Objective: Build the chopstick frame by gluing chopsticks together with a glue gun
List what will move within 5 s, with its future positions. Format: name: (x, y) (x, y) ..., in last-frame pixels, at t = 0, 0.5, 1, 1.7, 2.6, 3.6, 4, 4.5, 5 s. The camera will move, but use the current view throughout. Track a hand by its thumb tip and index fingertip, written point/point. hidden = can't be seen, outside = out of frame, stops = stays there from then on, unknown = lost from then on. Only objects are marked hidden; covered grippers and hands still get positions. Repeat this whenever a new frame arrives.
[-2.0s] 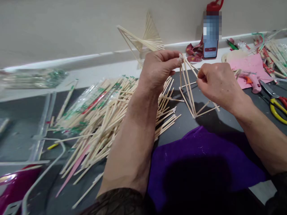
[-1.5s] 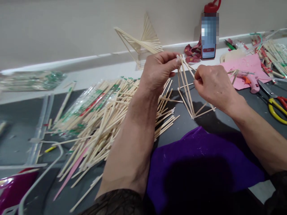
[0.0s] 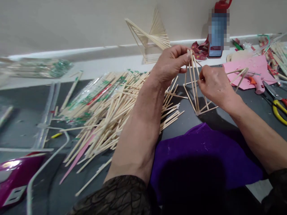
left hand: (195, 57)/(194, 55) (195, 56)/(193, 55) (196, 57)/(193, 54) (197, 71)/(189, 80) (198, 69)/(196, 73) (198, 72)/(197, 75) stops
right hand: (202, 80)/(198, 78) (202, 80)/(198, 79) (202, 80)/(198, 79) (199, 78)/(197, 79) (199, 77)/(197, 78) (196, 76)/(197, 82) (196, 77)/(197, 82) (195, 78)/(195, 83) (200, 80)/(196, 82)

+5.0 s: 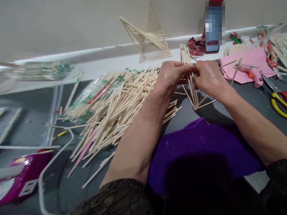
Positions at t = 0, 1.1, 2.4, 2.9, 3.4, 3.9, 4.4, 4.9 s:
right hand: (196, 75)/(192, 77) (196, 77)/(192, 73) (198, 49)/(191, 51) (191, 49)/(191, 55) (189, 49)/(194, 55) (187, 50)/(189, 56) stops

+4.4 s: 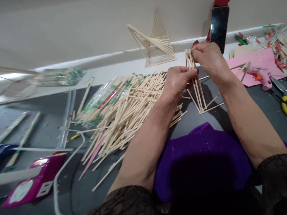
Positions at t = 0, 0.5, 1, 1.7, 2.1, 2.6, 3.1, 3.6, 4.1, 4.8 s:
left hand: (197, 72)/(197, 76) (198, 71)/(197, 77) (197, 72)/(197, 77) (198, 72)/(197, 77) (198, 71)/(197, 76) (198, 71)/(197, 77) (198, 71)/(198, 77) (202, 77)/(200, 79) (207, 87)/(204, 84) (206, 84)/(204, 82)
right hand: (193, 53)/(196, 60) (193, 54)/(196, 60) (194, 55)/(197, 62) (195, 53)/(202, 60) (194, 54)/(191, 62) (194, 55)/(197, 62) (196, 55)/(199, 61) (198, 51)/(201, 57) (205, 50)/(209, 57) (276, 78)/(272, 82)

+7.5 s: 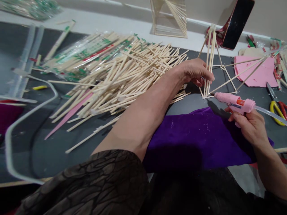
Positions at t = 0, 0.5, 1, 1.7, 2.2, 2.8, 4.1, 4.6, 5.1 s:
pink glue gun: (237, 104) (236, 103) (235, 102) (234, 103) (234, 103) (244, 102) hidden (262, 84) (262, 84)
left hand: (213, 81)/(212, 80) (210, 84)/(211, 83) (210, 84)/(209, 84) (210, 85)/(210, 84) (210, 85)/(209, 84) (210, 85)/(209, 84) (210, 85)/(210, 83) (211, 86)/(213, 84) (210, 85)/(210, 83)
right hand: (233, 113)/(228, 114) (232, 112)/(228, 116) (232, 112)/(229, 119) (230, 111)/(230, 119) (231, 112)/(231, 122) (241, 110)/(238, 117) unknown

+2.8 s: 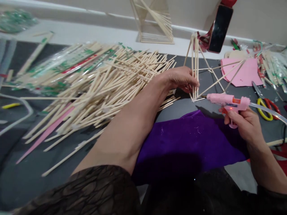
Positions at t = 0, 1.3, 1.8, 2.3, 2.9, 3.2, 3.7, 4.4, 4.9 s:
pink glue gun: (230, 103) hidden (247, 83) stops

